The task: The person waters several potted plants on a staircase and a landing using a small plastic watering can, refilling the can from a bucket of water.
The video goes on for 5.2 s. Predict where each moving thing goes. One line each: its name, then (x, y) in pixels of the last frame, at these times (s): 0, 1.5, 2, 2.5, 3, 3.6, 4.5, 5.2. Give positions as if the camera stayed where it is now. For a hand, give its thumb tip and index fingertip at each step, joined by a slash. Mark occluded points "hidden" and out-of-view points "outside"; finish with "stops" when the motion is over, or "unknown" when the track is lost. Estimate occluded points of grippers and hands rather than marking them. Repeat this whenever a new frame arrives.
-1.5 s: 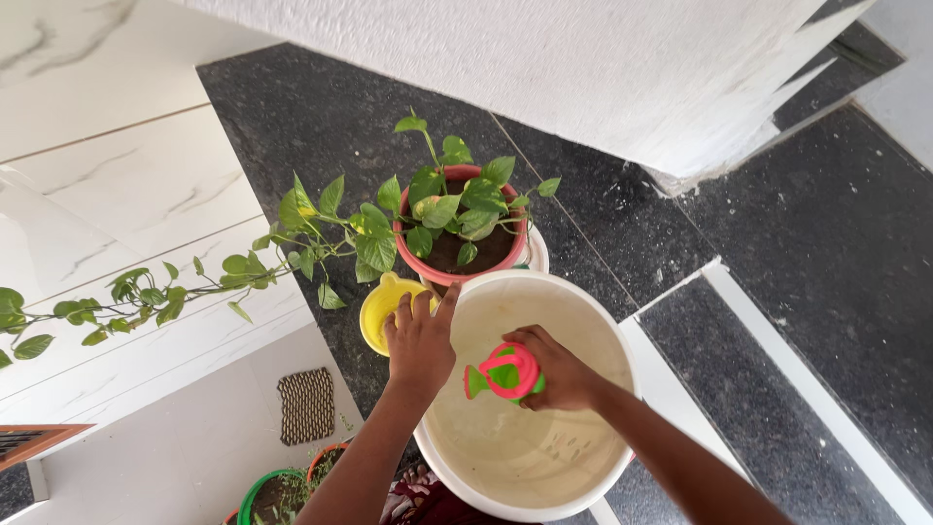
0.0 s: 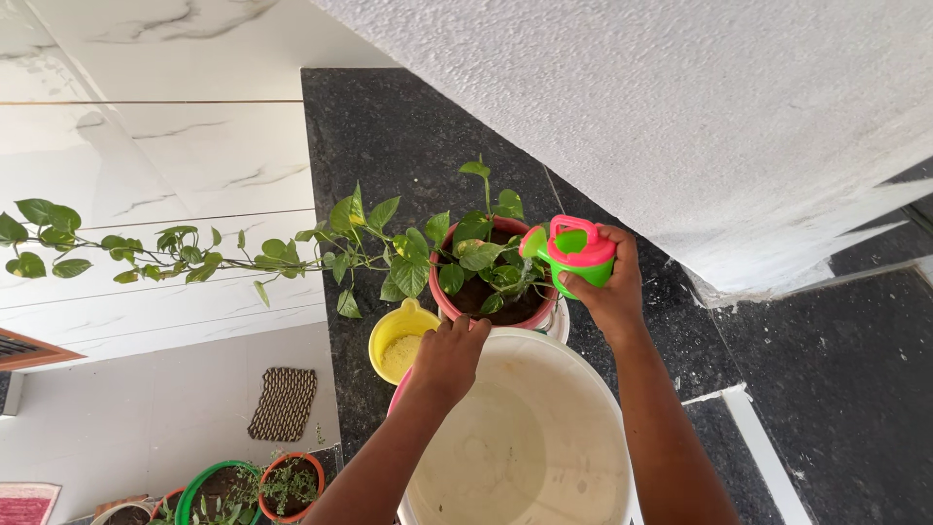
small green and pink watering can: (580, 254) (578, 237) (548, 222) (508, 209) (496, 188) (532, 229) (497, 456) (490, 433)
left hand: (464, 354)/(480, 324) (464, 357)/(480, 325) (461, 360)/(470, 341) stops
right hand: (563, 276)/(596, 233) (564, 254)/(597, 207) (535, 242)/(563, 187) (497, 236)/(512, 168) (490, 215)/(487, 150) (530, 260)/(516, 219) (500, 470)/(480, 430) (479, 442)/(489, 402)

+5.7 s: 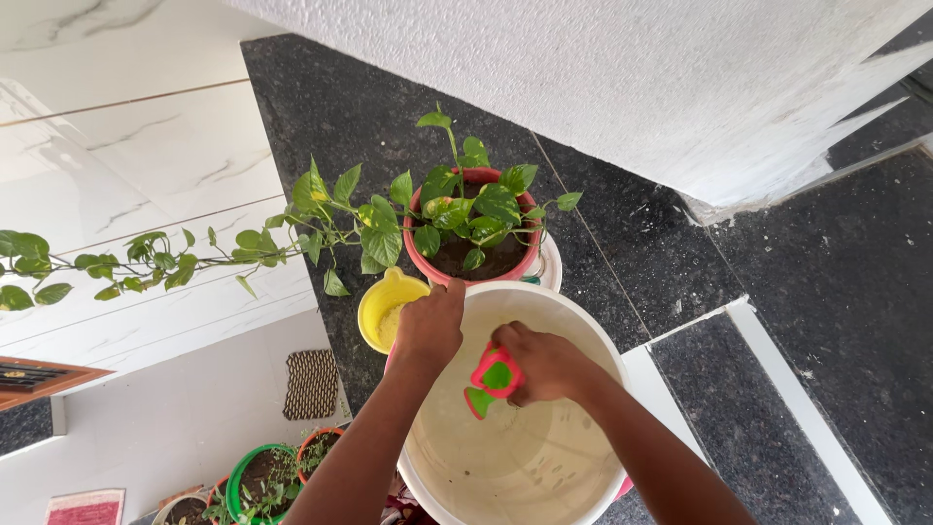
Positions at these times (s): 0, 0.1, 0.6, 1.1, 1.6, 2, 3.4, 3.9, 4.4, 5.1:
small green and pink watering can: (500, 373) (515, 365) (548, 296) (450, 248) (441, 173) (482, 171) (450, 133) (419, 137) (456, 162) (474, 176)
left hand: (445, 320)/(451, 298) (444, 322)/(450, 298) (490, 334)/(480, 286) (466, 276)/(424, 212) (448, 204)/(416, 133) (483, 205)/(463, 138) (456, 158)/(436, 149) (424, 173)/(397, 118) (452, 209)/(450, 127) (432, 185)/(489, 159)
right hand: (521, 406)/(502, 348) (527, 408)/(514, 339) (529, 311)/(570, 279) (496, 289)/(501, 247) (491, 291)/(504, 276) stops

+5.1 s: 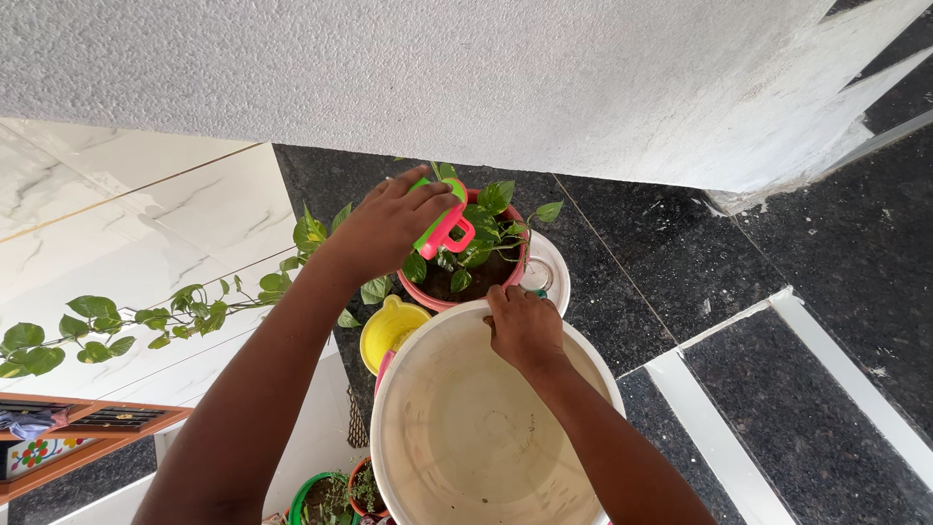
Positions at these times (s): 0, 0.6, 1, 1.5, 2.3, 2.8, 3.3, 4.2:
small green and pink watering can: (439, 216) (434, 290) (447, 403) (492, 436) (492, 436) (492, 436) (485, 510) outside
white bucket with pink handle: (497, 424) (497, 424) (497, 424) (497, 424) (515, 436) (519, 445) outside outside
left hand: (407, 228)/(454, 197) (441, 330)/(399, 247) (444, 439)/(439, 366) (425, 414)/(426, 364) (411, 386)/(401, 357) (414, 395)/(403, 358) (388, 450)/(375, 395) outside
right hand: (490, 322)/(500, 304) (494, 320)/(505, 302) (505, 315)/(498, 294) (589, 421)/(597, 372) (620, 437)/(619, 397) (631, 442)/(637, 392) outside/(668, 483) outside

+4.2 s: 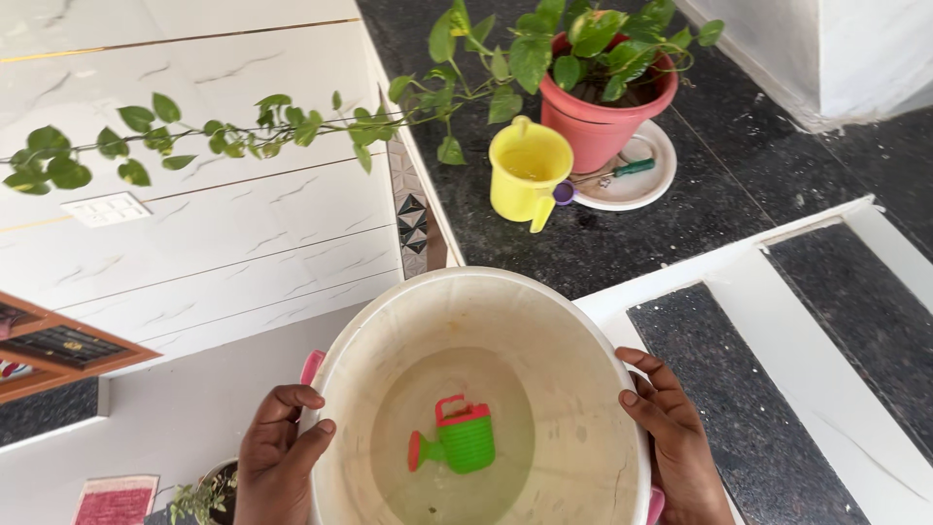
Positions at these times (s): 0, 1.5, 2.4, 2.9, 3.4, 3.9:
small green and pink watering can: (466, 439) outside outside outside (292, 516) (340, 503)
white bucket with pink handle: (477, 423) outside outside outside (266, 512) (339, 503)
left hand: (328, 425)/(317, 398) outside outside outside outside (226, 503)/(216, 492)
right hand: (621, 394)/(618, 354) (579, 483)/(568, 477) (426, 459)/(419, 454) (359, 456)/(354, 454) (377, 448)/(373, 445) (464, 486)/(468, 477)

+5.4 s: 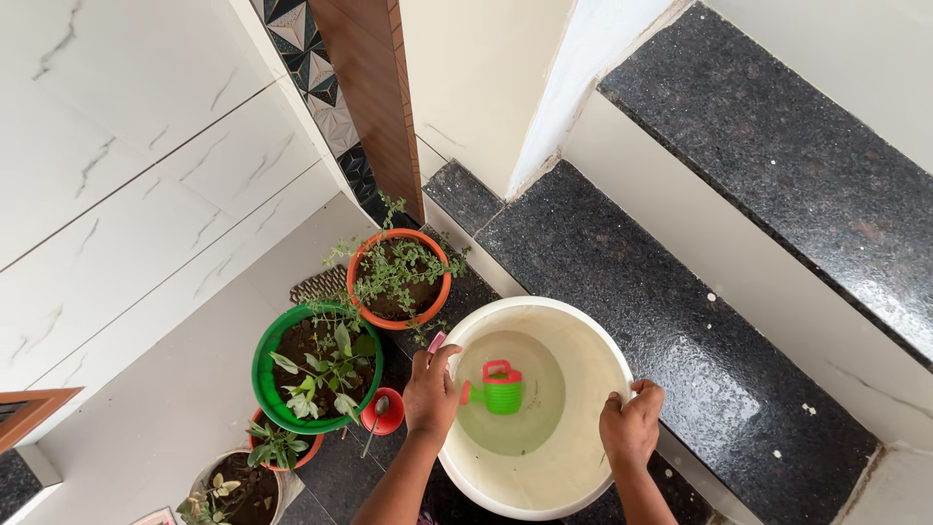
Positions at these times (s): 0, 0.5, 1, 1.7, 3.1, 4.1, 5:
small green and pink watering can: (501, 392) (507, 399) (508, 402) (479, 374) (506, 350) (532, 356) (520, 287)
white bucket with pink handle: (534, 408) (540, 415) (534, 410) (524, 366) (547, 353) stops
left hand: (444, 371)/(455, 346) (448, 376)/(455, 358) (444, 372)/(456, 352) (448, 347)/(449, 315) (456, 342)/(467, 305) (459, 335)/(474, 304) (437, 293)/(415, 269)
right hand: (614, 396)/(638, 391) (613, 411)/(642, 402) (601, 409)/(634, 384) (560, 371)/(581, 333) (502, 363)/(521, 315) (526, 382)/(542, 325) (519, 295)/(564, 242)

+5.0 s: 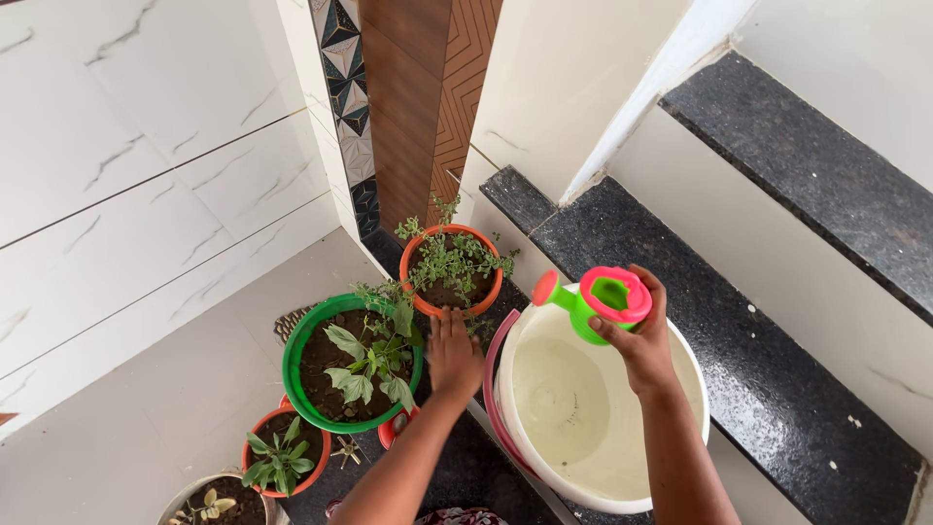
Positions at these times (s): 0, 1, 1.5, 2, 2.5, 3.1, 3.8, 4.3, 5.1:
small green and pink watering can: (609, 305) (483, 216) (473, 194) (482, 188) (482, 185) (437, 165) (454, 163) (444, 166) (455, 196)
left hand: (474, 332)/(450, 305) (440, 361)/(440, 310) (442, 362)/(445, 315) (446, 353)/(448, 319) (448, 354)/(450, 317) (444, 359)/(449, 318) (445, 359)/(449, 341) (444, 363)/(449, 347) (447, 355)/(454, 343)
right hand: (591, 321)/(632, 271) (474, 251)/(501, 190) (467, 231)/(487, 165) (479, 226)/(497, 156) (485, 230)/(491, 152) (447, 210)/(440, 129) (469, 206)/(456, 127) (463, 208)/(432, 132) (474, 234)/(437, 200)

